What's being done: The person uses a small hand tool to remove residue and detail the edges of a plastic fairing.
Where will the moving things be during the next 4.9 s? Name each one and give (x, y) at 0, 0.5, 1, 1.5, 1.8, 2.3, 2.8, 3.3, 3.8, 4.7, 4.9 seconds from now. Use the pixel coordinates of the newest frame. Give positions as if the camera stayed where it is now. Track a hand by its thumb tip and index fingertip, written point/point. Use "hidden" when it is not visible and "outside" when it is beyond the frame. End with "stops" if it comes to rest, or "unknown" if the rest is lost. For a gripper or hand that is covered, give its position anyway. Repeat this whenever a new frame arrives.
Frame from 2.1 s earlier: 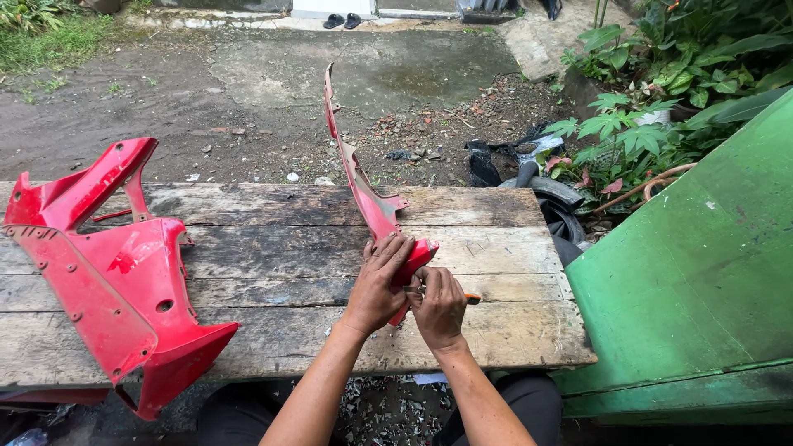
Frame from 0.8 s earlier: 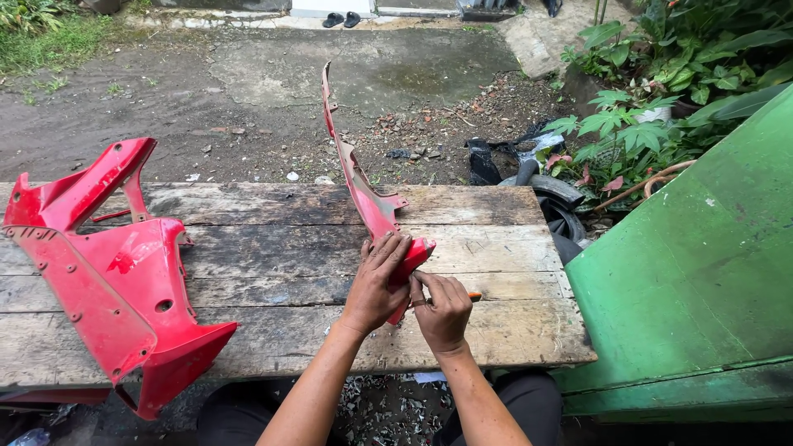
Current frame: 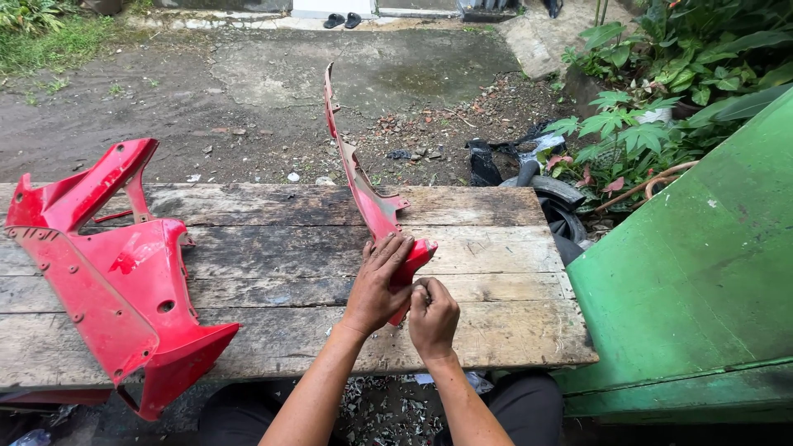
orange-handled utility knife: (429, 299) (440, 288) (441, 287) (463, 284) (465, 287) (458, 291) (460, 288) (452, 291) stops
right hand: (420, 288)/(416, 291) (409, 305)/(435, 275) (432, 288)/(433, 271) (429, 277)/(427, 278) (431, 277)/(426, 276) (428, 280)/(424, 281) (428, 278)/(424, 279) (423, 277)/(420, 276) stops

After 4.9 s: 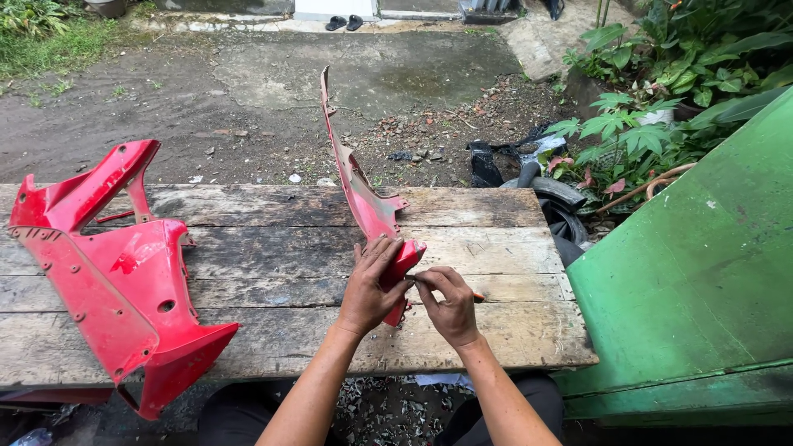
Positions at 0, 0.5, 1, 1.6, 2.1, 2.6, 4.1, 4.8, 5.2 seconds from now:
orange-handled utility knife: (446, 287) (440, 291) (448, 287) (437, 287) (449, 299) (448, 293) (444, 301) (427, 291) (437, 292)

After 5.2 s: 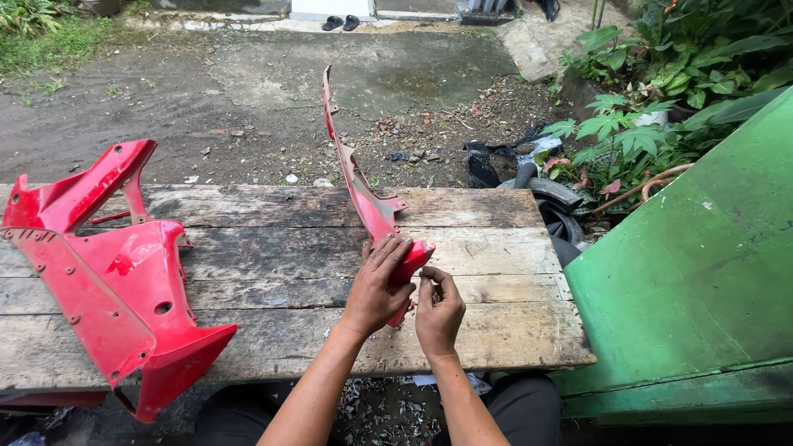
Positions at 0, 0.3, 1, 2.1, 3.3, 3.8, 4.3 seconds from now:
orange-handled utility knife: (436, 292) (436, 294) (426, 291) (454, 291) (448, 291) (438, 298) (439, 297)
right hand: (425, 280)/(421, 273) (423, 280)/(420, 273) (416, 276)/(416, 277) (438, 283)/(436, 256) (423, 281)/(416, 278) stops

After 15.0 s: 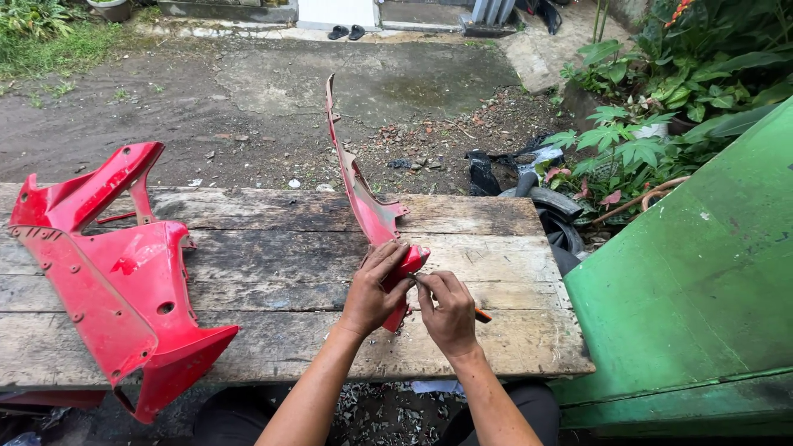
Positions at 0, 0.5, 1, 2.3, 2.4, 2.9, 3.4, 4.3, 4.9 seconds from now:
orange-handled utility knife: (451, 297) (441, 293) (437, 297) stops
right hand: (419, 282)/(416, 281) (439, 286)/(437, 274) (425, 289)/(422, 281) (417, 283)/(417, 284) stops

